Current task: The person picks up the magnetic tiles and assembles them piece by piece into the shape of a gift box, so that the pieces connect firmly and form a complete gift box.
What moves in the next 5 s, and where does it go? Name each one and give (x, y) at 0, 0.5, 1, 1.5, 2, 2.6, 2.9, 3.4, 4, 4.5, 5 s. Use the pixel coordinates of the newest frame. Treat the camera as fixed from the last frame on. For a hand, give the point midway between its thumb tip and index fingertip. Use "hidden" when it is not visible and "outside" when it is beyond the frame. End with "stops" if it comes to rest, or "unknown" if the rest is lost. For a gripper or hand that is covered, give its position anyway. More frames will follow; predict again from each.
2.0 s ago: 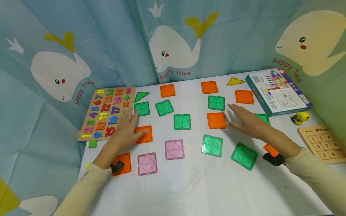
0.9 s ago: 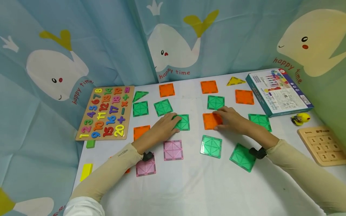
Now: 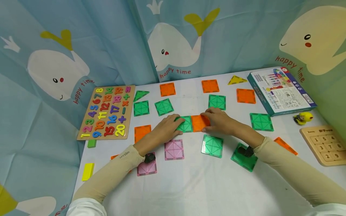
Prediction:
green square magnetic tile: (217, 102) (217, 102) (213, 103) (197, 108) stops
green square magnetic tile: (164, 107) (164, 107) (164, 107) (164, 107) (164, 107) (165, 106) (175, 107) (181, 109) stops
orange square magnetic tile: (210, 86) (210, 86) (210, 86) (210, 86) (210, 86) (210, 86) (210, 86) (210, 86) (210, 86) (197, 91) (195, 95)
left hand: (191, 127) (190, 125) (190, 125) (190, 125) (190, 125) (177, 111) (185, 112) (191, 118) stops
right hand: (209, 122) (212, 114) (222, 101) (205, 106) (205, 116) (205, 118) (205, 117) (205, 116) (219, 82) (203, 90) (200, 104)

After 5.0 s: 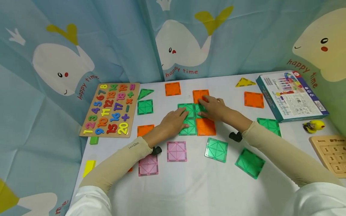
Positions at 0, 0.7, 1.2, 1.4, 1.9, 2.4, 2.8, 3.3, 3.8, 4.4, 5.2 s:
orange square magnetic tile: (172, 89) (172, 89) (180, 92) (186, 96) stops
green square magnetic tile: (216, 150) (216, 150) (216, 150) (216, 150) (216, 150) (214, 152) (209, 149) (210, 145) stops
pink square magnetic tile: (177, 151) (177, 151) (177, 151) (177, 151) (177, 151) (177, 151) (177, 151) (177, 151) (177, 151) (190, 145) (189, 146)
left hand: (196, 119) (191, 108) (194, 106) (199, 111) (199, 111) (202, 113) (202, 113) (201, 113) (186, 140) (196, 134) (206, 127)

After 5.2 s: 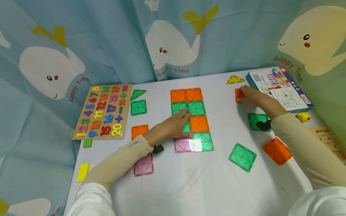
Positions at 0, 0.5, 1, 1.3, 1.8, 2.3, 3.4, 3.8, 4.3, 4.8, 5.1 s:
orange square magnetic tile: (243, 95) (212, 105) stops
green square magnetic tile: (259, 122) (259, 122) (259, 122) (259, 122) (249, 121) (219, 123) hidden hidden hidden hidden hidden
green square magnetic tile: (139, 107) (139, 107) (139, 107) (139, 107) (139, 107) (139, 107) (138, 108) (157, 109) (165, 110) stops
orange square magnetic tile: (139, 132) (139, 132) (139, 132) (139, 132) (139, 132) (139, 132) (139, 132) (139, 132) (139, 132) (143, 133) (162, 128)
right hand: (244, 93) (216, 104) (217, 105) (250, 110) (253, 120) (224, 123) (206, 121) (206, 122) unknown

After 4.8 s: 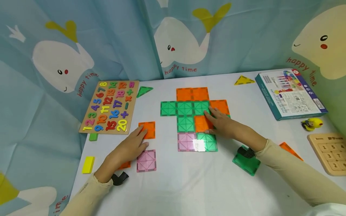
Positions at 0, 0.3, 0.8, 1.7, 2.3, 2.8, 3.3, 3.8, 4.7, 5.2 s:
orange square magnetic tile: (184, 95) (184, 95) (184, 95) (184, 95) (188, 95) (187, 94) (189, 95) (191, 97) (184, 96) (184, 96)
orange square magnetic tile: (220, 107) (220, 107) (220, 107) (220, 107) (219, 107) (219, 107) (219, 105) (213, 100) stops
green square magnetic tile: hidden hidden hidden (223, 124) (222, 124) (223, 124) (223, 122) (216, 121) stops
orange square magnetic tile: (146, 130) (166, 126) (166, 122) stops
left hand: (154, 137) (172, 133) (192, 124) (197, 108) (200, 95) (200, 96) (201, 89) (202, 92) (169, 113) (169, 112)
right hand: (211, 122) (212, 122) (212, 122) (234, 117) (232, 114) (233, 116) (234, 112) (220, 109) (218, 108) (218, 110)

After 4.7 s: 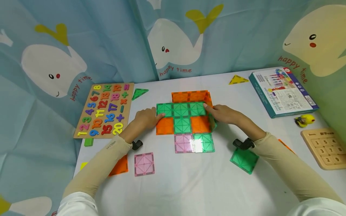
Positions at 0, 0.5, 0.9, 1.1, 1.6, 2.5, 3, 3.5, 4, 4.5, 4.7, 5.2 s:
green square magnetic tile: (204, 143) (204, 143) (204, 143) (204, 143) (204, 143) (204, 143) (204, 143) (204, 143) (204, 138) (205, 129) stops
green square magnetic tile: (164, 110) (165, 109) (172, 103) stops
orange square magnetic tile: (165, 126) (165, 125) (172, 123) (172, 122) (172, 119) (172, 119) (172, 119) (172, 119) (172, 119) (172, 119) (172, 119) (173, 112)
left hand: (166, 114) (165, 114) (178, 110) (178, 110) (201, 144) (204, 145) (199, 147) (200, 146) (200, 142) (198, 132) (198, 130) (196, 130)
right hand: (214, 108) (214, 110) (215, 108) (215, 108) (215, 108) (215, 110) (215, 111) (214, 111) (214, 110) (214, 94) (210, 89) (212, 94)

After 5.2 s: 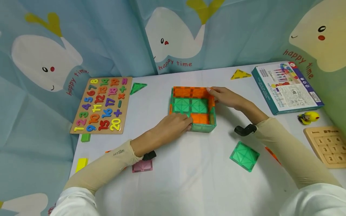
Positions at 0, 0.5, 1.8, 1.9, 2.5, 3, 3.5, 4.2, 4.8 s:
green square magnetic tile: (179, 117) (178, 114) (169, 111) stops
orange square magnetic tile: (200, 119) (188, 128) (169, 123) stops
green square magnetic tile: (200, 106) (201, 119) (187, 122) stops
green square magnetic tile: (182, 105) (190, 106) (186, 110) stops
orange square magnetic tile: (200, 93) (210, 109) (199, 120) stops
orange square magnetic tile: (182, 92) (199, 96) (197, 102) (197, 102) (197, 102) (197, 102) (197, 102) hidden hidden
green square magnetic tile: (203, 128) (181, 134) (158, 124) stops
orange square magnetic tile: (211, 101) (212, 123) (190, 132) stops
green square magnetic tile: (213, 116) (195, 135) (168, 133) stops
green square magnetic tile: (172, 97) (186, 94) (187, 95) (187, 95) (187, 95) (187, 95) (187, 95) hidden hidden
orange square magnetic tile: (171, 110) (172, 102) (169, 96) (169, 96) (169, 96) (169, 96) (169, 96) hidden hidden
orange square magnetic tile: (273, 155) (273, 155) (273, 155) (279, 150) (286, 149) (238, 119) (214, 94) (166, 100) (166, 102)
left hand: (196, 128) (180, 112) (169, 94) (170, 95) (169, 95) (168, 96) (167, 97) (165, 95) (171, 100)
right hand: (213, 90) (219, 112) (269, 139) (275, 144) (292, 150) (250, 117) (225, 92) (177, 99) (176, 100)

